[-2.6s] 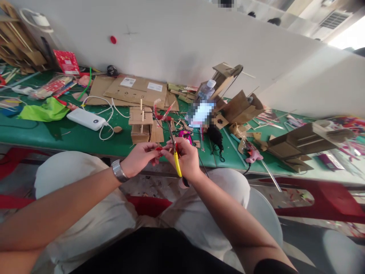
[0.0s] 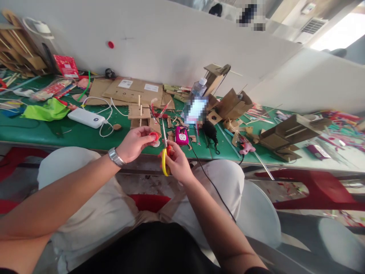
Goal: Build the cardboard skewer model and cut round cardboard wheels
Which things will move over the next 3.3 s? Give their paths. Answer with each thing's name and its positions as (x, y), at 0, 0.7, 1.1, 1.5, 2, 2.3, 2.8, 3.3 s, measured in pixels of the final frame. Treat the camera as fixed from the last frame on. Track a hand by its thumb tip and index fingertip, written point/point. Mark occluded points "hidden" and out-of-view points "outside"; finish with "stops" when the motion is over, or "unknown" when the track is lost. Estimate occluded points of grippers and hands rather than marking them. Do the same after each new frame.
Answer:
scissors with yellow and red handles: (166, 145) (164, 149) (163, 150) (162, 152) (164, 153) (163, 153) (165, 157) (166, 162)
red bottle cap with small cardboard piece: (155, 137) (155, 137) (155, 138) (154, 137) (155, 139) (154, 140) (151, 145) (150, 153)
left hand: (159, 138)/(154, 132) (158, 138)/(149, 130) (158, 139)/(149, 132) (158, 139)/(149, 131) (158, 141)/(151, 132) (156, 142)/(151, 131) (153, 149)/(152, 128) (150, 158)/(154, 138)

